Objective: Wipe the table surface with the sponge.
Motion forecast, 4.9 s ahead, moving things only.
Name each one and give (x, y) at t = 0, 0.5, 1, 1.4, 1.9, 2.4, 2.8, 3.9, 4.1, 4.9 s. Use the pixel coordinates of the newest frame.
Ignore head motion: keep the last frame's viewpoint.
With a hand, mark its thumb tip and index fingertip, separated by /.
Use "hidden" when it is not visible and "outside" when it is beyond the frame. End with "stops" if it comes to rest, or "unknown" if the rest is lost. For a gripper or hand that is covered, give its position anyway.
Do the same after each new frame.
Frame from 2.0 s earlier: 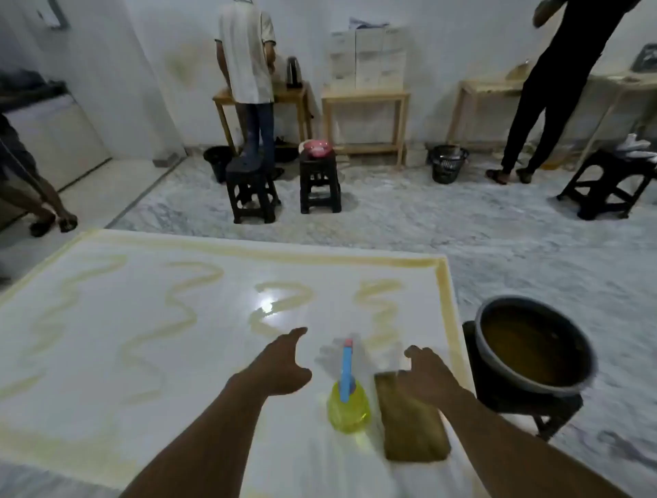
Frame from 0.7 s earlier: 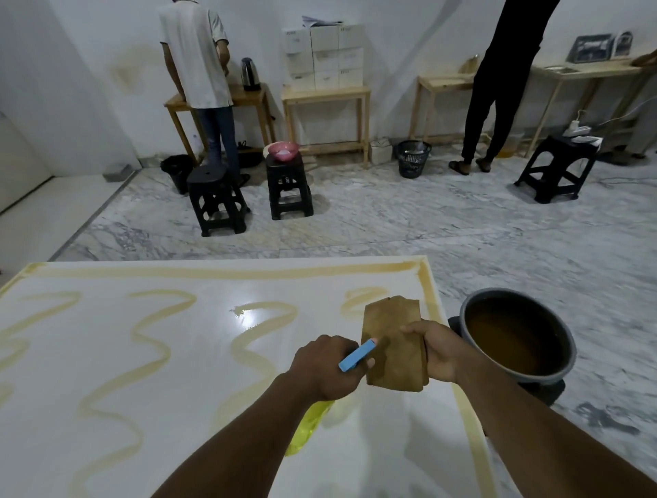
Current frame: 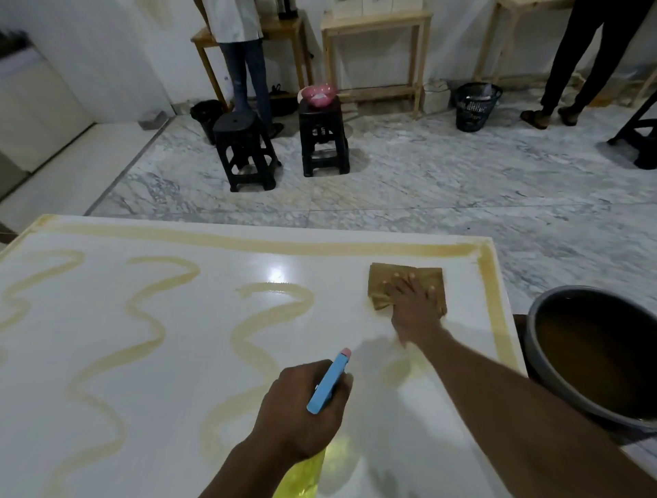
brown sponge cloth: (407, 287) (395, 487) (427, 363) (418, 287) outside (275, 388) (296, 282) (218, 427) (230, 253) outside
yellow spray bottle with blue trigger: (308, 457) outside outside (260, 431) outside outside (92, 452) outside (4, 467) outside
left hand: (348, 372)/(330, 400) (306, 489)/outside (290, 394)/(271, 422) (308, 350)/(290, 376) (207, 467)/outside (97, 446)/(80, 474) (153, 365)/(138, 390) (48, 434)/(22, 464) (84, 380)/(61, 406) outside
right hand: (401, 309)/(383, 286) outside/(375, 482) (420, 353)/(409, 349) (406, 305)/(399, 287) outside (266, 381)/(284, 371) (288, 299)/(286, 285) (215, 422)/(238, 410) (250, 267)/(249, 268) outside

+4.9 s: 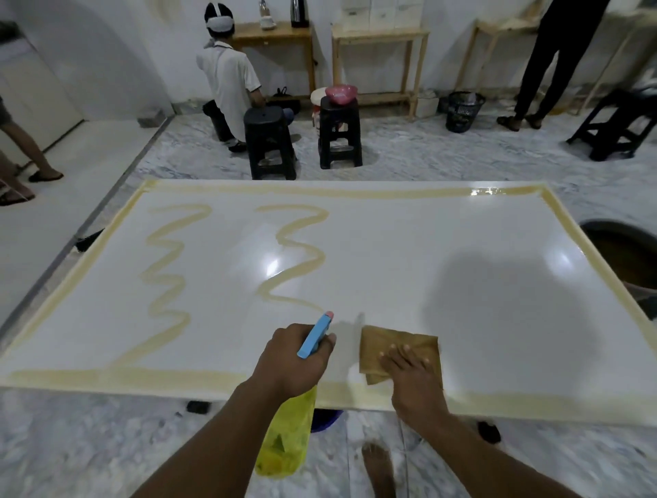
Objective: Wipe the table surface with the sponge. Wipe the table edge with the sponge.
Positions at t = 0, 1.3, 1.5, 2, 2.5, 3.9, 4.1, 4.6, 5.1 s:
brown sponge cloth: (399, 354) (321, 265) (321, 333) (298, 330) (295, 203) (257, 179) (265, 204) (243, 302) (168, 365)
yellow spray bottle with blue trigger: (292, 411) (222, 328) (186, 384) (161, 351) (184, 279) (142, 278) (141, 276) (90, 317) outside
left hand: (332, 333)/(313, 355) (253, 269)/(239, 289) (229, 308)/(212, 332) (207, 281)/(189, 305) (219, 235)/(207, 251) (183, 231)/(168, 248) (180, 231)/(169, 249) (139, 260)/(117, 279) (66, 290)/(28, 313)
right hand: (410, 405)/(384, 372) (328, 288)/(310, 277) (331, 373)/(309, 354) (298, 312)/(297, 315) (289, 212)/(281, 207) (263, 187)/(264, 190) (259, 212)/(255, 215) (240, 342)/(228, 316) (174, 348)/(172, 355)

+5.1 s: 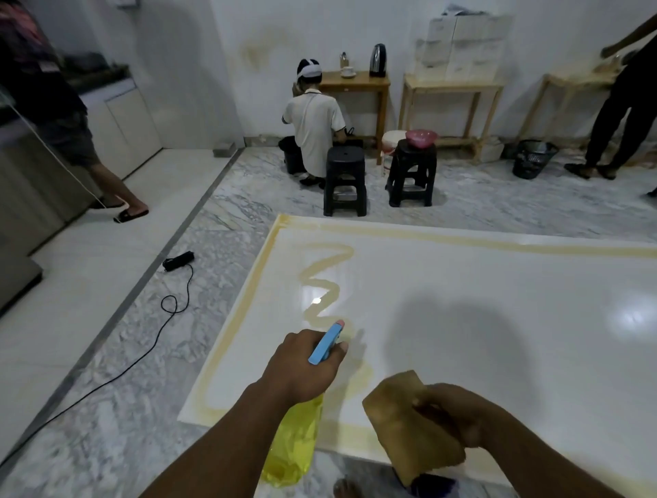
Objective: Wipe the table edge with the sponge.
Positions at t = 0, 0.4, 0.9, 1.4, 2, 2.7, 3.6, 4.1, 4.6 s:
brown sponge cloth: (411, 426) (384, 228) (382, 293) (367, 387) (356, 237) (350, 318) (336, 275) (308, 247) (308, 358)
yellow spray bottle with blue trigger: (299, 417) (294, 320) (292, 315) (244, 401) (256, 310) (250, 326) (231, 332) (219, 303) (195, 354)
left hand: (345, 341)/(325, 365) (326, 274)/(310, 287) (322, 271)/(307, 286) (295, 330)/(267, 353) (291, 264)/(273, 281) (287, 280)/(269, 296) (275, 291)/(258, 300) (252, 269)/(240, 278) (244, 311)/(222, 320)
right hand: (417, 408)/(409, 415) (398, 238)/(391, 240) (383, 311)/(373, 301) (376, 388)/(368, 390) (354, 242)/(355, 243) (346, 339)/(336, 318) (339, 263)/(336, 264) (305, 259)/(297, 251) (296, 383)/(292, 354)

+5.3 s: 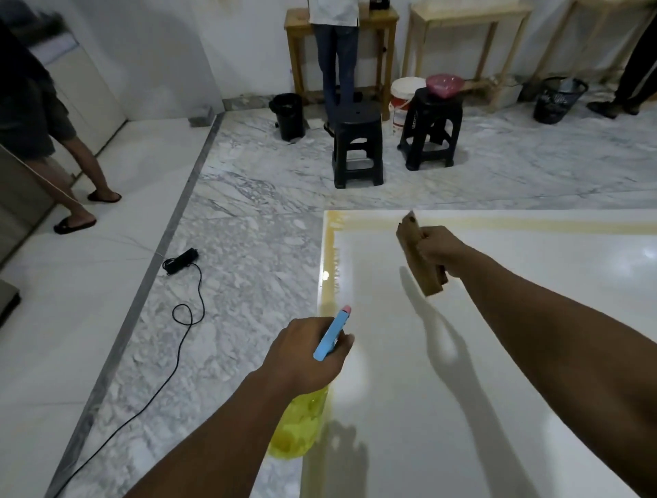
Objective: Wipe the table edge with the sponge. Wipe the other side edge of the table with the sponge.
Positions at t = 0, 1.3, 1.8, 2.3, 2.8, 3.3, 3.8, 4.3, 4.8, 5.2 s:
brown sponge cloth: (420, 255) (558, 402) (468, 475) (377, 493) (358, 270) (337, 217) (330, 320) outside (284, 463) (286, 279)
yellow spray bottle with blue trigger: (306, 401) outside outside outside (215, 353) (235, 302) (201, 379) outside (108, 487) (204, 321)
left hand: (348, 332)/(325, 352) (384, 449)/(350, 462) (391, 451)/(361, 468) (232, 488)/outside (272, 309)/(244, 317) (276, 266)/(263, 276) (258, 336)/(234, 344) outside (191, 432)/(149, 445) (259, 294)/(239, 296)
right hand: (424, 249)/(413, 250) (570, 406)/(545, 397) (440, 486)/(442, 479) (392, 486)/(385, 470) (354, 269)/(357, 275) (321, 226)/(319, 212) (304, 340)/(310, 317) outside (290, 460)/(291, 444) (295, 273)/(291, 266)

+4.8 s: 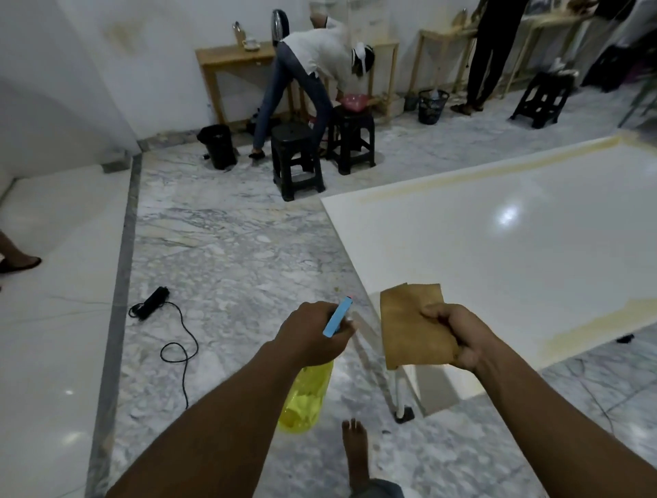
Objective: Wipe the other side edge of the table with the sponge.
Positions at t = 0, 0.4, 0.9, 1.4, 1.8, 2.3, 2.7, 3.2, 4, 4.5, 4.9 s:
brown sponge cloth: (416, 325) (344, 233) (332, 209) (344, 232) (395, 327) (453, 417) (437, 368) (415, 283) (459, 304) (446, 284) (349, 196)
yellow spray bottle with blue trigger: (311, 377) (296, 276) (272, 260) (288, 274) (306, 372) (332, 446) (349, 428) (400, 360) (475, 410) (445, 408) (368, 305)
left hand: (353, 322)/(334, 333) (330, 247)/(316, 251) (295, 230)/(285, 241) (314, 245)/(303, 253) (345, 329)/(330, 336) (380, 394)/(361, 402) (399, 380)/(381, 384) (416, 306)/(401, 314) (472, 339)/(455, 349) (440, 336)/(427, 348) (368, 261)/(359, 272)
right hand: (423, 316)/(412, 316) (351, 226)/(342, 224) (311, 204)/(319, 199) (338, 245)/(336, 222) (387, 342)/(381, 309) (463, 402)/(457, 384) (452, 337)/(414, 346) (415, 249)/(394, 276) (455, 263)/(433, 294) (433, 273)/(431, 278) (358, 196)/(342, 187)

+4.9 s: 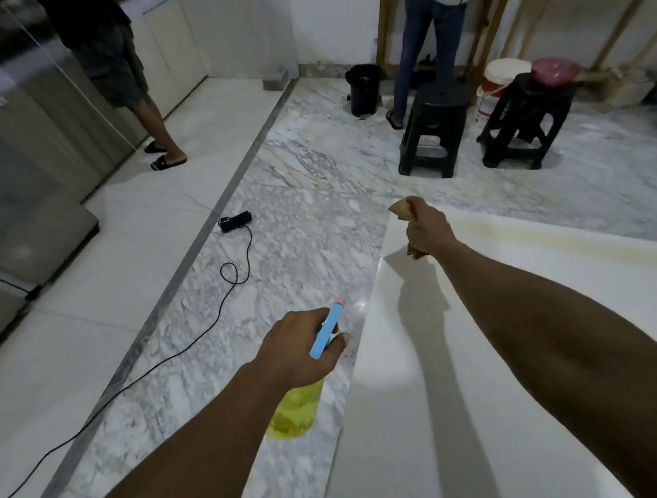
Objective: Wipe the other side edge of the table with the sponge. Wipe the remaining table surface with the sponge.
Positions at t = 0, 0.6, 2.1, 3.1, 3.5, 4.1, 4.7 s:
brown sponge cloth: (408, 218) (381, 314) outside outside outside outside outside
yellow spray bottle with blue trigger: (302, 391) (291, 421) outside outside outside hidden hidden
left hand: (346, 332)/(327, 338) (333, 364)/(316, 371) outside outside outside outside unknown
right hand: (417, 223)/(406, 201) (368, 327)/(363, 303) outside outside outside outside outside

